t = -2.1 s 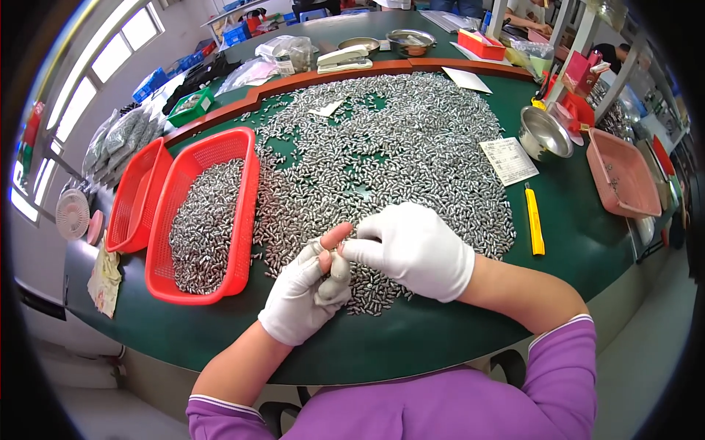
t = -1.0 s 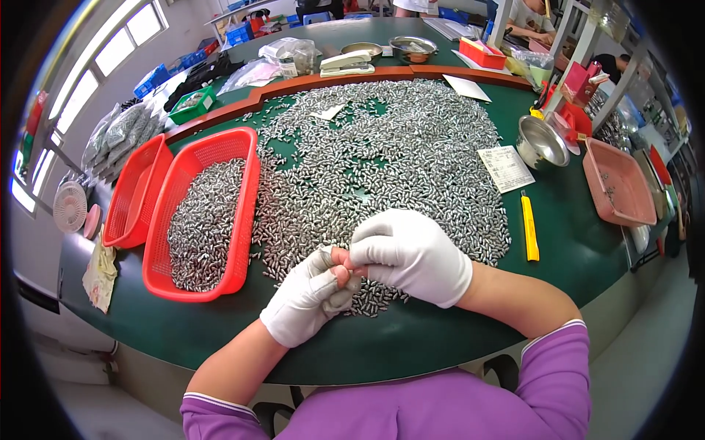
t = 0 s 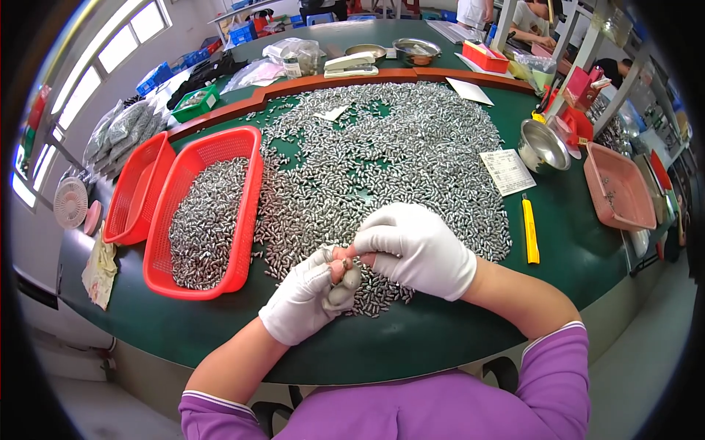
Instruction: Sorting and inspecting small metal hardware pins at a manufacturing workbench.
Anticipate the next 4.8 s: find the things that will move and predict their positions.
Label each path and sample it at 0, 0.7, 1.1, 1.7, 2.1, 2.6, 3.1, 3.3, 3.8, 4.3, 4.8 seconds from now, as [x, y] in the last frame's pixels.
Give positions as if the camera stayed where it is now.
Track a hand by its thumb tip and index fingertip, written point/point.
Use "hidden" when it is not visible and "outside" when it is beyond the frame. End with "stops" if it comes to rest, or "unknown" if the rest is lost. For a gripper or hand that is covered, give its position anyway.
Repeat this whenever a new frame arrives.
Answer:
left hand: [337, 261]/[345, 262] [337, 266]/[337, 258] [329, 258]/[334, 256] [346, 270]/[355, 261] [341, 260]/[348, 262] [335, 258]/[348, 261] [348, 268]/[355, 261] [342, 264]/[347, 263] [340, 260]/[347, 262] [339, 260]/[344, 258] [322, 249]/[329, 248]
right hand: [363, 261]/[356, 250] [391, 227]/[392, 221] [382, 245]/[384, 235] [358, 265]/[360, 253] [375, 247]/[375, 238] [383, 241]/[387, 233] [363, 262]/[360, 251] [372, 248]/[366, 233] [374, 244]/[373, 236] [367, 259]/[362, 250] [457, 198]/[460, 172]

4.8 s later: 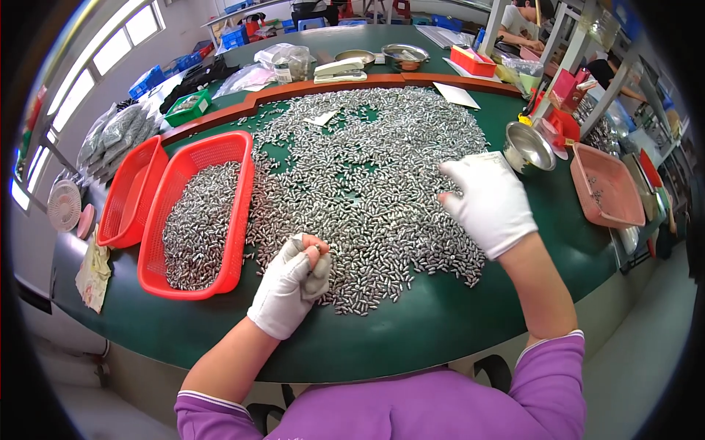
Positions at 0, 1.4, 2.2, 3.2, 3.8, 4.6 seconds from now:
yellow craft knife: hidden [345, 330] [335, 334] [369, 299] [442, 274] [520, 240]
small silver metal pin: [324, 252] [319, 326] [319, 327] hidden hidden hidden
left hand: [313, 248]/[319, 248] [312, 334]/[310, 329] [310, 332]/[304, 332] [306, 327]/[303, 326] [317, 248]/[319, 240] [323, 253]/[321, 222]
right hand: [443, 200]/[446, 174] [379, 355]/[355, 330] [367, 360]/[346, 336] [404, 327]/[380, 297] [484, 233]/[484, 208] [376, 242]/[380, 237]

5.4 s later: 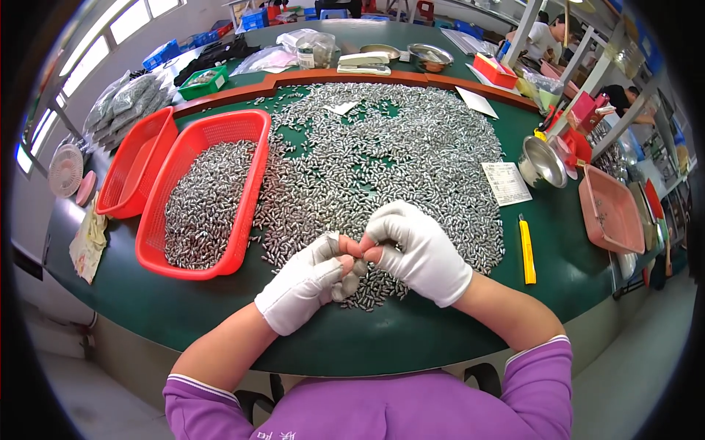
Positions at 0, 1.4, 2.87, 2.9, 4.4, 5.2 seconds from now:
left hand: [350, 259]/[356, 252] [349, 260]/[352, 251] [346, 253]/[352, 256] [346, 254]/[352, 256] [326, 238]/[332, 244] [319, 230]/[321, 235]
right hand: [367, 254]/[366, 241] [378, 242]/[379, 233] [383, 246]/[388, 242] [383, 246]/[387, 242] [407, 124]/[428, 111] [346, 196]/[357, 189]

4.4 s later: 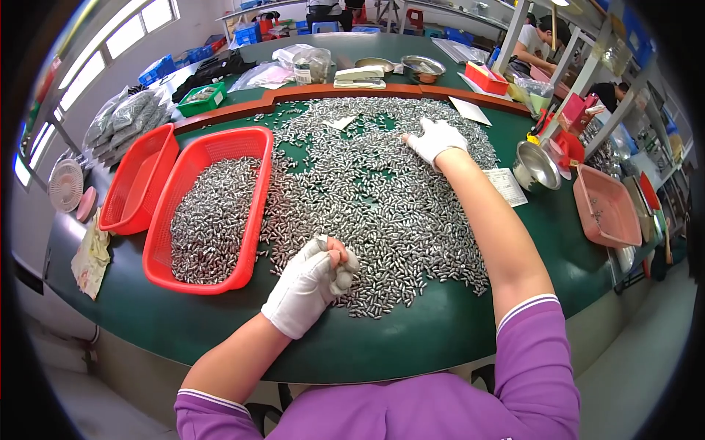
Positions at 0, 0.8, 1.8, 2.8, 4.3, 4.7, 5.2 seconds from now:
left hand: [334, 250]/[339, 256] [325, 242]/[328, 248] [345, 259]/[349, 257] [355, 270]/[356, 262] [355, 269]/[358, 267] [351, 263]/[356, 265] [357, 274]/[357, 264]
right hand: [404, 136]/[424, 122] [349, 209]/[359, 201] [375, 249]/[378, 240] [385, 238]/[385, 231] [373, 256]/[364, 236] [387, 240]/[390, 232] [363, 278]/[361, 262]

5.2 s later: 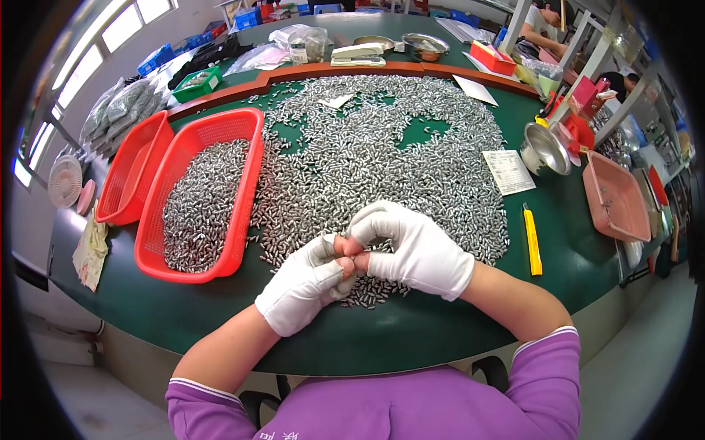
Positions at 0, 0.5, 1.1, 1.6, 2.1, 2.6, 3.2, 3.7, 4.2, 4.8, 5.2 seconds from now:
right hand: [354, 266]/[351, 249] [381, 226]/[387, 219] [362, 253]/[362, 241] [378, 231]/[380, 219] [358, 258]/[353, 245] [378, 233]/[374, 212] [359, 254]/[355, 243] [379, 231]/[374, 216] [360, 253]/[358, 241] [375, 233]/[378, 226] [369, 245]/[368, 233]

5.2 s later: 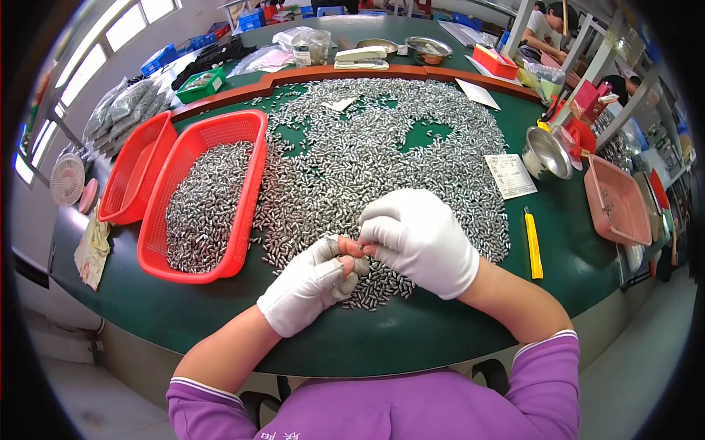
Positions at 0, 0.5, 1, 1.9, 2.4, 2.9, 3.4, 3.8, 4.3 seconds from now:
right hand: [371, 248]/[371, 235] [379, 238]/[378, 225] [369, 246]/[368, 235] [379, 237]/[384, 229] [363, 259]/[360, 247] [376, 243]/[381, 234] [363, 253]/[366, 242] [368, 243]/[364, 228] [372, 240]/[369, 228]

